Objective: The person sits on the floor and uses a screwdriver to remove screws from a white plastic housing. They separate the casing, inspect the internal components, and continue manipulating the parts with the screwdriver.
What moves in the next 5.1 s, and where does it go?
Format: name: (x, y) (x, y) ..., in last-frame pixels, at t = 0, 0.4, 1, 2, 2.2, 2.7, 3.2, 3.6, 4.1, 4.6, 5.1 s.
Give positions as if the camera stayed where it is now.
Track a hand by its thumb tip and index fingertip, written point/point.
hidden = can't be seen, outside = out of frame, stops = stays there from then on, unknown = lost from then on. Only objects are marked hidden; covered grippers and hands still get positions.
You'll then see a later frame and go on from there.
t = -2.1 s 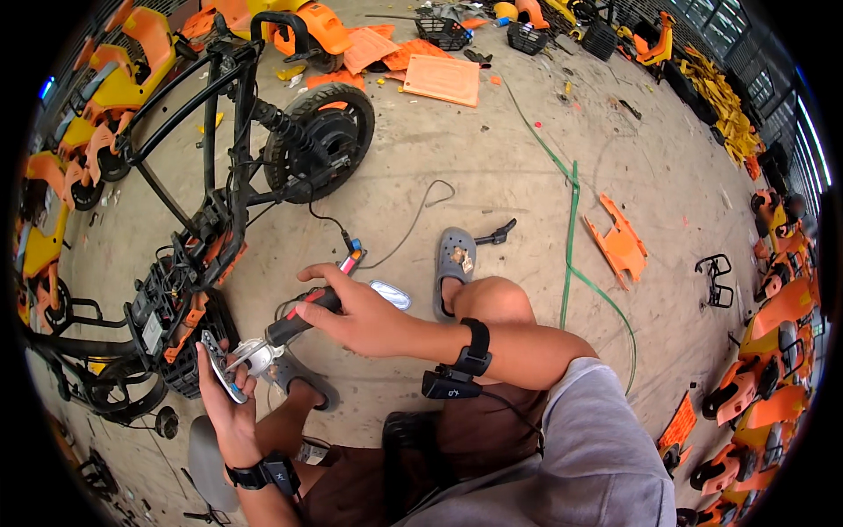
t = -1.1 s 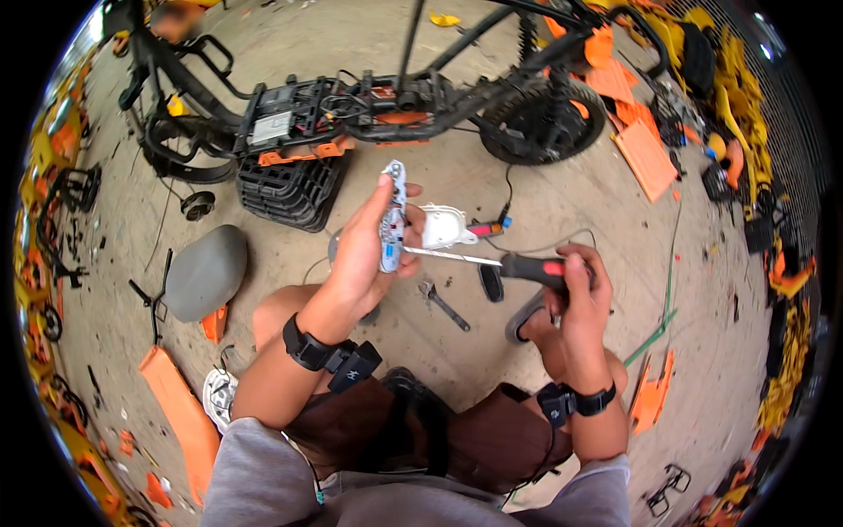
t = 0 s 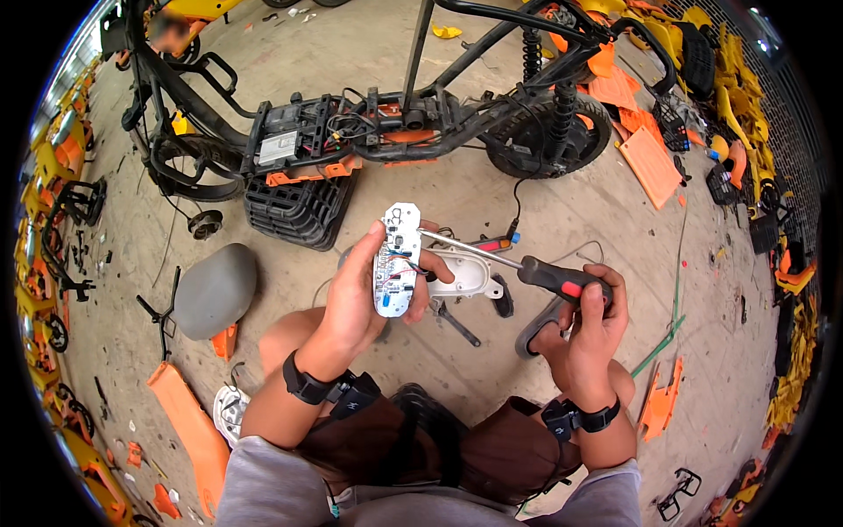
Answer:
black and red screwdriver: (533, 270) (539, 268) (562, 266) (540, 305) (497, 308) (533, 296) (550, 296) (553, 294) (545, 290) (552, 285) (558, 285)
white circuit board with perforated plate: (396, 260) (410, 266) (424, 248) (422, 258) (422, 261) (436, 265) (421, 272) (425, 272) (424, 272) (436, 274) (443, 269)
white oval plastic housing: (460, 273) (459, 276) (457, 260) (465, 280) (467, 284) (472, 294) (470, 304) (477, 301) (480, 300) (485, 289) (491, 277)
left hand: (373, 219)/(433, 225) (394, 231)/(437, 244) (441, 271)/(436, 218) (422, 247)/(445, 238) (419, 249)/(448, 240) (444, 295)/(442, 240) (425, 283)/(431, 243) (424, 278)/(430, 242) (419, 271)/(426, 246) (444, 273)/(440, 248) (434, 244)/(458, 258)
right hand: (591, 281)/(587, 268) (598, 276)/(589, 267) (630, 270)/(605, 260) (511, 306)/(529, 274) (474, 317)/(488, 269) (502, 307)/(505, 267) (513, 310)/(512, 283) (517, 308)/(515, 285) (514, 306)/(516, 283) (519, 287)/(528, 268) (530, 278)/(543, 253)

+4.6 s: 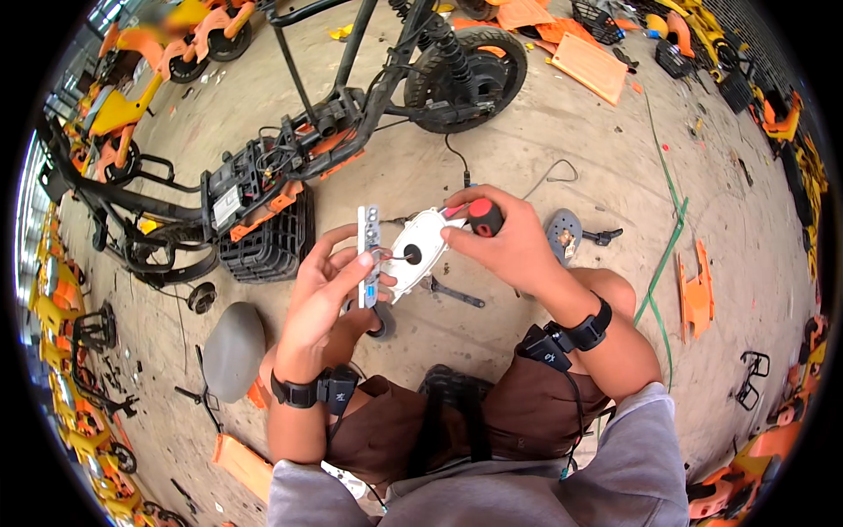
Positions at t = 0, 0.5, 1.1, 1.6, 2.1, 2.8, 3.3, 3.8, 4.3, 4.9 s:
black and red screwdriver: (485, 219) (487, 217) (439, 242) (446, 247) (465, 273) (451, 237) (489, 237) (460, 219) (459, 207) (450, 210)
white circuit board with perforated plate: (367, 256) (367, 249) (378, 250) (385, 248) (393, 245) (388, 249) (355, 246) (340, 239) (336, 237) (331, 234)
white oval plastic housing: (418, 250) (414, 236) hidden hidden (416, 231) (411, 240) (407, 246) (391, 229) (389, 225) (386, 222)
left hand: (367, 252)/(366, 230) (345, 230)/(380, 232) (348, 233)/(384, 235) (367, 245)/(379, 228) (381, 248)/(384, 223) (362, 233)/(389, 228) (337, 230)/(377, 231) (329, 226)/(365, 218) (328, 233)/(358, 212) (325, 231)/(352, 211)
right hand: (448, 235)/(455, 213) (452, 222)/(458, 192) (408, 261)/(404, 234) (413, 258)/(406, 244) (425, 244)/(419, 248) (415, 251)/(420, 251) (507, 172)/(478, 179) (532, 172)/(496, 190) (534, 168)/(495, 183) (522, 174)/(487, 186)

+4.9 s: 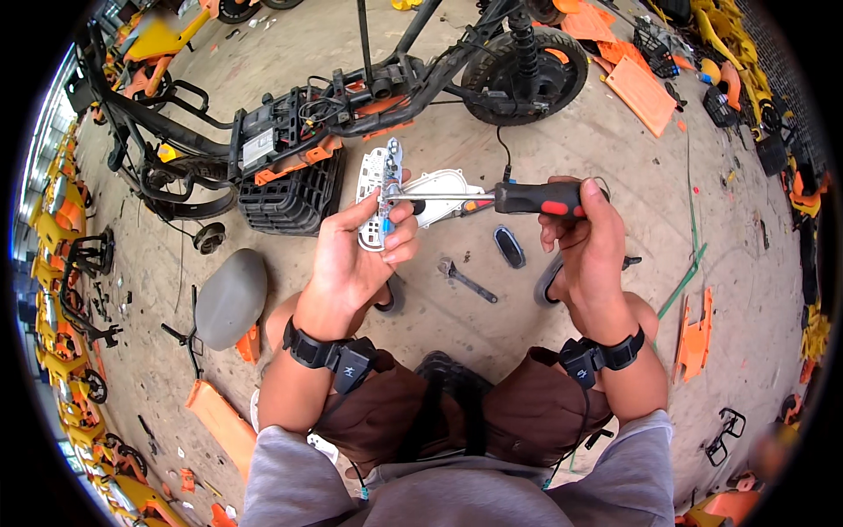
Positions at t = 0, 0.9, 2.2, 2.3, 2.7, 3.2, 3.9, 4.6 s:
black and red screwdriver: (511, 198) (494, 209) (507, 194) (507, 193) (514, 196) (511, 196) (515, 196) (539, 208)
white circuit board with perforated plate: (381, 194) (363, 190) (372, 193) (373, 193) (377, 194) stops
white oval plastic housing: (441, 195) (416, 186) (428, 191) (429, 190) (432, 192) stops
left hand: (375, 190)/(408, 176) (361, 182)/(389, 167) (373, 195)/(404, 169) (374, 193)/(405, 169) (379, 191)/(410, 172) stops
right hand: (591, 180)/(551, 184) (567, 216)/(543, 198) (566, 198)/(557, 173) (567, 196)/(559, 172) (580, 187)/(573, 164) (578, 190)/(572, 164) (582, 189)/(576, 163) (598, 186)/(597, 162)

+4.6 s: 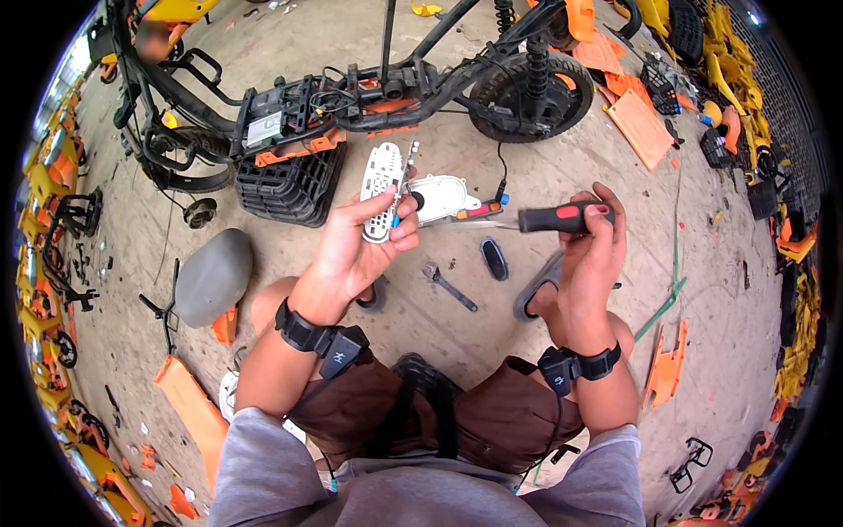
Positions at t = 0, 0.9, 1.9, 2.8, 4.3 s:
black and red screwdriver: (535, 220) (480, 234) (474, 239) (472, 241) (515, 229)
white circuit board with perforated plate: (386, 191) (429, 207) (423, 208) stops
white oval plastic housing: (439, 198) hidden hidden hidden (464, 232)
left hand: (390, 187)/(420, 176) (436, 214)/(444, 208) (429, 213)/(437, 204) (428, 214)/(436, 205) (438, 211)/(451, 207)
right hand: (593, 206)/(593, 184) (451, 236)/(450, 229) (443, 236)/(445, 227) (440, 238)/(443, 226) (485, 218)/(486, 215)

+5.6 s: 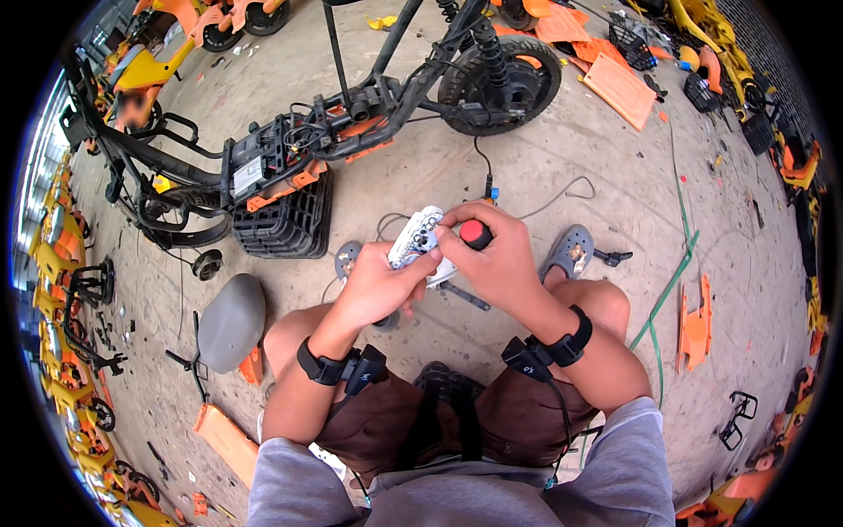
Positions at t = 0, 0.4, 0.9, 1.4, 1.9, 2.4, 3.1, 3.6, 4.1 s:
black and red screwdriver: (474, 235) (479, 231) (484, 228) (497, 221) (493, 228) (493, 227) (490, 229) (526, 256) hidden
white circuit board with perforated plate: (415, 237) (418, 237) (423, 240) (433, 240) (429, 244) (428, 241) (423, 244) (408, 245) (392, 238)
white oval plastic housing: (441, 270) (444, 269) (448, 264) (455, 259) (450, 258) (448, 265) (449, 260) (436, 266) (417, 272)
left hand: (436, 256)/(430, 270) (436, 260)/(424, 256) (431, 270)/(418, 219) (439, 270)/(421, 258) (440, 258)/(437, 236) (446, 266)/(429, 243) (444, 266)/(439, 251) (421, 256)/(411, 251) (401, 255)/(386, 255)
right hand: (443, 235)/(448, 225) (449, 229)/(453, 223) (453, 228)/(457, 221) (467, 218)/(470, 213) (459, 224)/(458, 212) (456, 225)/(456, 215) (454, 228)/(455, 220) (529, 185)/(517, 200) (484, 299)/(487, 304)

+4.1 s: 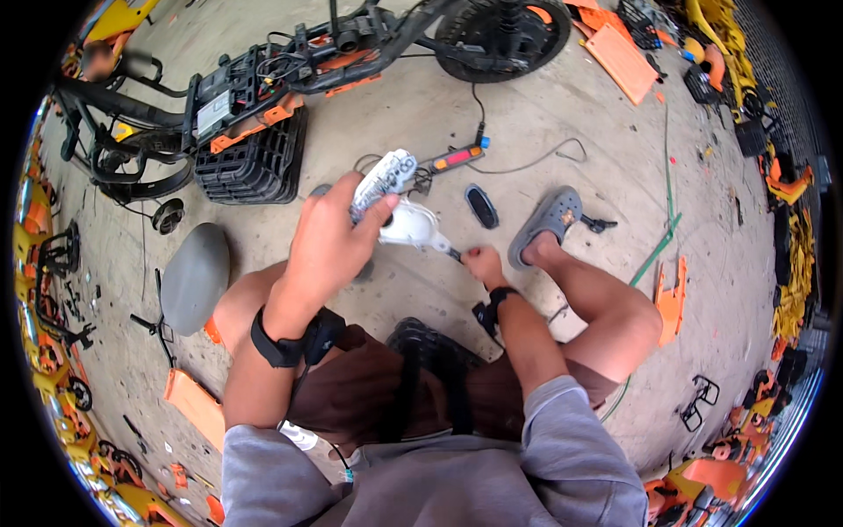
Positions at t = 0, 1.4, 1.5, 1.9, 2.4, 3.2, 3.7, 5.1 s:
black and red screwdriver: hidden (503, 188) (506, 185) (498, 193) (497, 193) (510, 210) hidden (522, 220)
white circuit board with perforated plate: (383, 183) (416, 215) (422, 213) (422, 209) (422, 207) (394, 186) (376, 178) (409, 161)
white oval plastic housing: (411, 225) (457, 241) (463, 237) (464, 242) (461, 240) (431, 217) (426, 200) (448, 197)
left hand: (395, 204)/(375, 204) (404, 192)/(431, 217) (416, 210)/(436, 215) (431, 240)/(441, 212) (429, 234)/(431, 221) (390, 190)/(397, 178) (366, 186)/(375, 171) (403, 171)/(410, 158)
right hand: (464, 255)/(467, 260) (469, 191)/(469, 201) (470, 190)/(471, 202) (462, 192)/(466, 207) (459, 189)/(454, 196) (473, 175)/(479, 185) (451, 282)/(453, 281) (514, 147)/(503, 150)

